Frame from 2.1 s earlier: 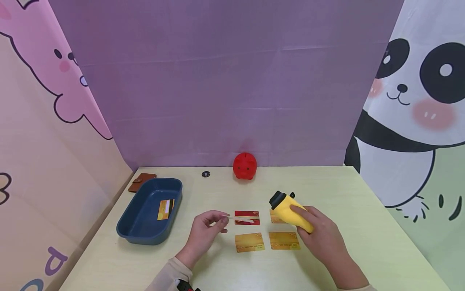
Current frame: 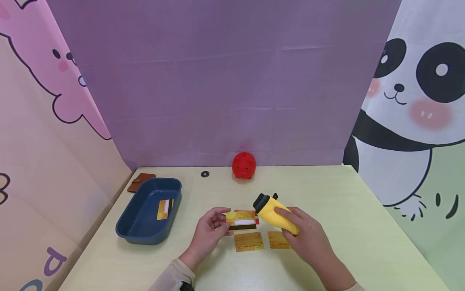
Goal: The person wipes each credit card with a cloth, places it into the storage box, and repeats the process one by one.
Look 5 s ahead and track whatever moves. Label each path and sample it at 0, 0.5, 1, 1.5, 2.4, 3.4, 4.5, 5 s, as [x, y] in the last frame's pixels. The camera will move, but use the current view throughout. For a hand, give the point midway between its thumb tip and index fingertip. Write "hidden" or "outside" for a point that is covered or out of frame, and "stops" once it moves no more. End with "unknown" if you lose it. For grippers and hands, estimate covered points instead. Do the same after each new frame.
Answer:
yellow cleaning tool with black tip: [276, 213] [264, 220] [268, 218] [266, 219] [269, 218] [280, 214] [300, 206] [308, 204]
gold credit card: [241, 220] [241, 221] [242, 220] [242, 221] [244, 222] [244, 223] [213, 197] [186, 184]
left hand: [238, 215] [240, 215] [240, 214] [241, 215] [242, 216] [240, 217] [211, 199] [187, 191]
right hand: [287, 217] [277, 223] [280, 221] [280, 222] [282, 222] [292, 217] [311, 209] [318, 208]

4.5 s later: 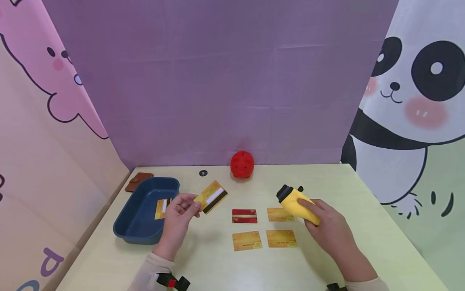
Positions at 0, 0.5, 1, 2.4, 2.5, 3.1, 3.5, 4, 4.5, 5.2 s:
yellow cleaning tool with black tip: [298, 205] [306, 203] [311, 202] [311, 203] [311, 203] [311, 203] [314, 202] stops
gold credit card: [211, 197] [185, 184] [162, 180] [156, 197] [158, 203] [156, 219] stops
left hand: [209, 198] [185, 190] [164, 186] [157, 195] [158, 196] [163, 192] [180, 190] [211, 198] [230, 209] [243, 223]
right hand: [309, 207] [316, 206] [321, 205] [321, 206] [321, 206] [322, 206] [324, 205] stops

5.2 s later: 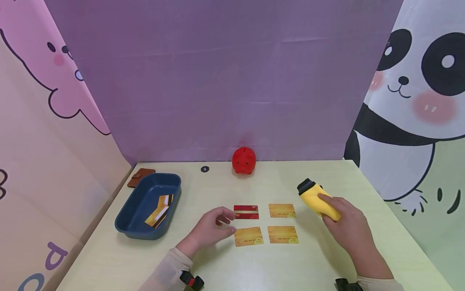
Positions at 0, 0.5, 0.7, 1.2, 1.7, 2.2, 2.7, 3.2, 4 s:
left hand: [244, 219] [247, 225] [248, 227] [250, 232] [250, 233] [249, 234] [249, 233] [248, 231] [244, 221]

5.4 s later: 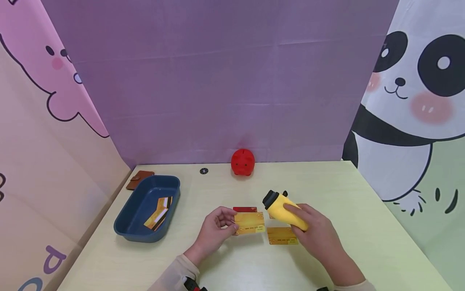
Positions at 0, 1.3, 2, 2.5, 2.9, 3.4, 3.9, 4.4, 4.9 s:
yellow cleaning tool with black tip: [285, 210] [267, 220] [267, 221] [266, 221] [273, 218] [283, 212] stops
right hand: [296, 213] [281, 224] [279, 225] [280, 226] [286, 222] [295, 215] stops

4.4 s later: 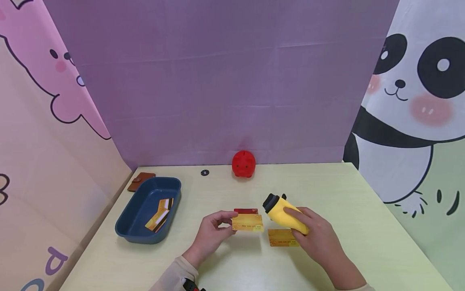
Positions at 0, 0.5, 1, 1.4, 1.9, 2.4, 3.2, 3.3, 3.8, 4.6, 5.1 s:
yellow cleaning tool with black tip: [286, 213] [285, 214] [286, 214] [286, 213] [286, 213] [285, 213] [277, 216] [274, 217] [269, 221] [274, 219] [270, 221]
gold credit card: [247, 222] [245, 219] [241, 213] [242, 214] [245, 222] [244, 220] [248, 222] stops
right hand: [296, 216] [295, 216] [296, 216] [296, 216] [296, 216] [296, 216] [289, 220] [287, 221] [283, 224] [287, 222] [283, 225]

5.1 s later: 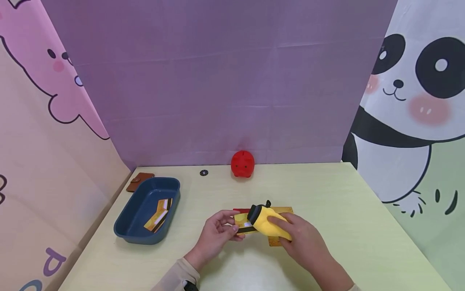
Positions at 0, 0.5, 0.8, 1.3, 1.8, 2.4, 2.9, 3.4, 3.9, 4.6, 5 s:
yellow cleaning tool with black tip: [270, 221] [282, 213] [290, 210] [300, 207] [311, 204] [316, 203] stops
gold credit card: [246, 223] [246, 222] [243, 221] [232, 210] [215, 200] [187, 188] [160, 185] [151, 193] [152, 201] [153, 218] [153, 218]
left hand: [248, 217] [244, 217] [241, 214] [230, 208] [213, 199] [187, 191] [162, 188] [152, 191] [158, 195] [159, 194] [163, 192]
right hand: [283, 225] [295, 217] [301, 213] [311, 210] [321, 207] [326, 207] stops

